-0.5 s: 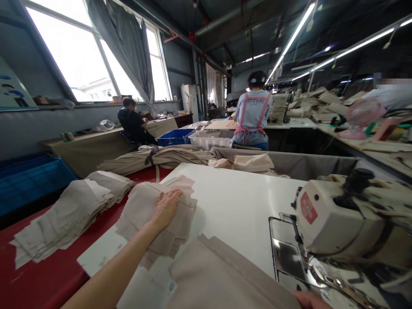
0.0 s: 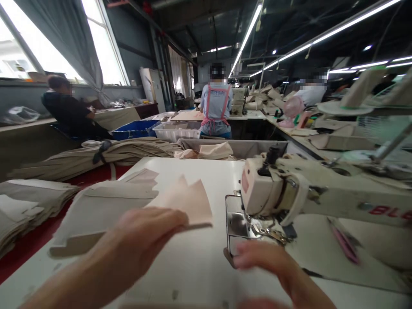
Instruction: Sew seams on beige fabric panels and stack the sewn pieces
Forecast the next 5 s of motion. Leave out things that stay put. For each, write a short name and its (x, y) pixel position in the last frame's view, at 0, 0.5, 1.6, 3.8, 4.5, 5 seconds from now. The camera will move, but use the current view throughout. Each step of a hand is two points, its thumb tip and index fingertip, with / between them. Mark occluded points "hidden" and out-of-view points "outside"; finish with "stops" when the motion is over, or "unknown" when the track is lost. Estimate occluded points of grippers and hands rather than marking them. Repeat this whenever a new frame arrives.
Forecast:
beige fabric panel: hidden (137, 263) (176, 276) (191, 213) (211, 243) (213, 244)
beige fabric panel: (183, 206) (220, 308) (239, 306) (220, 255) (215, 241) (217, 241)

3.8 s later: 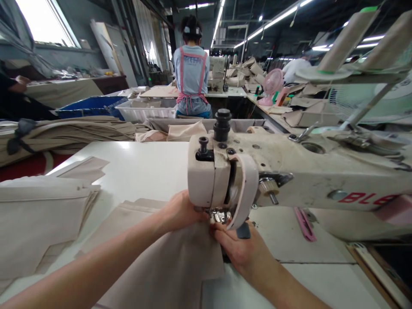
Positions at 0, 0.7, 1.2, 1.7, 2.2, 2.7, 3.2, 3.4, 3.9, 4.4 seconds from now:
beige fabric panel: (129, 215) (140, 259) (141, 261) (142, 260) (140, 250) (144, 224) (152, 260) (157, 280) (163, 279) (167, 275)
beige fabric panel: (164, 262) (147, 254) (148, 255) (150, 254) (144, 244) (147, 220) (166, 261) (176, 283) (176, 288) (180, 283)
left hand: (204, 218)/(203, 214) (210, 259)/(207, 268) (208, 281)/(216, 281) (210, 291)/(222, 283) (196, 241)/(203, 230) (199, 210)/(192, 219) unknown
right hand: (217, 237)/(212, 245) (209, 297)/(205, 263) (210, 272)/(200, 284) (215, 290)/(204, 288) (217, 283)/(205, 277) (220, 255)/(204, 235) (233, 269)/(219, 242) outside/(202, 286) (215, 248)/(207, 240) (219, 253)/(207, 240)

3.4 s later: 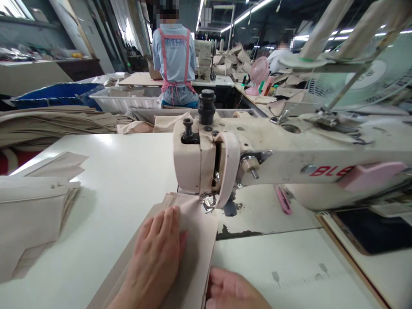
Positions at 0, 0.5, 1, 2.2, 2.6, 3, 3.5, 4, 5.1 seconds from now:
beige fabric panel: (151, 262) (158, 260) (161, 256) (160, 259) (162, 262) (163, 264) (166, 260) (151, 262) (154, 290)
beige fabric panel: (171, 262) (171, 265) (174, 261) (175, 265) (172, 265) (172, 264) (175, 256) (170, 250) (177, 281)
left hand: (180, 232)/(182, 211) (202, 220)/(211, 215) (205, 219)/(212, 218) (207, 214)/(207, 217) (202, 213)/(198, 217) (196, 208)/(197, 211) unknown
right hand: (212, 288)/(195, 260) (206, 227)/(198, 222) (210, 231)/(198, 221) (209, 227)/(204, 227) (205, 235)/(206, 217) (204, 243)/(200, 230) (201, 246)/(203, 222) (202, 280)/(199, 252) outside

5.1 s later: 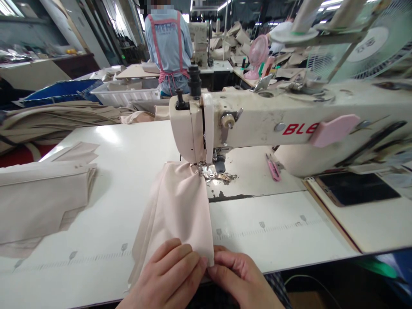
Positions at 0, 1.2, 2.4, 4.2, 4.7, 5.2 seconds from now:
beige fabric panel: (164, 223) (164, 185) (154, 209) (152, 187) (147, 190) (149, 181)
beige fabric panel: (180, 219) (176, 178) (155, 199) (151, 179) (149, 181) (149, 174)
left hand: (200, 275)/(209, 271) (191, 210)/(201, 210) (185, 206)/(192, 188) unknown
right hand: (205, 266)/(198, 285) (207, 206)/(198, 209) unknown

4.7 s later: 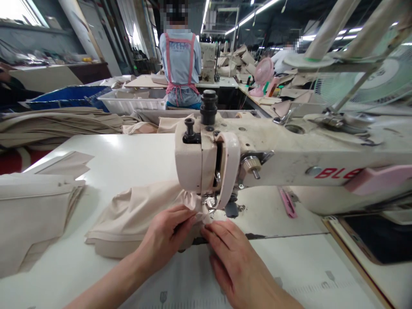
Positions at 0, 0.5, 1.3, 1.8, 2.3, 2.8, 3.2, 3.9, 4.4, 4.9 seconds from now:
beige fabric panel: (138, 227) (142, 213) (138, 214) (137, 216) (137, 209) (138, 204) (138, 202) (157, 245) (171, 231) (154, 238)
beige fabric panel: (142, 215) (143, 204) (139, 203) (138, 204) (139, 202) (139, 197) (141, 193) (158, 227) (167, 220) (154, 225)
left hand: (198, 223)/(204, 228) (203, 215)/(206, 217) (197, 213)/(203, 219) (197, 212)/(202, 218) (194, 201)/(196, 210) (194, 199)/(195, 207) (191, 207)/(194, 212) (183, 264)/(191, 253) (190, 260)/(200, 260) (174, 256)/(180, 267)
right hand: (218, 254)/(201, 232) (217, 241)/(199, 220) (217, 241)/(202, 222) (223, 231)/(205, 211) (223, 226)/(207, 212) (223, 227)/(212, 221) (224, 226)/(209, 214) (197, 278)/(189, 263) (201, 270)/(199, 265) (208, 266)/(205, 270)

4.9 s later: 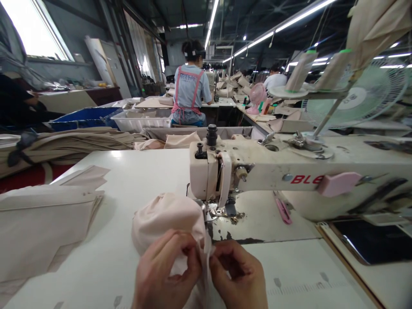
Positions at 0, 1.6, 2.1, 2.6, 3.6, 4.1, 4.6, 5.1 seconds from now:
beige fabric panel: (171, 233) (178, 270) (171, 285) (166, 263) (176, 234) (171, 215) (171, 206) (136, 236)
beige fabric panel: (171, 223) (172, 266) (167, 283) (175, 263) (184, 235) (177, 215) (177, 205) (148, 226)
left hand: (187, 245)/(193, 253) (150, 264)/(154, 292) unknown
right hand: (213, 259)/(211, 262) (204, 252)/(194, 263) (205, 263)/(202, 283) (212, 266)/(205, 251) (219, 244)/(204, 242) (224, 249)/(203, 224) (220, 251)/(201, 224) (182, 251)/(186, 218)

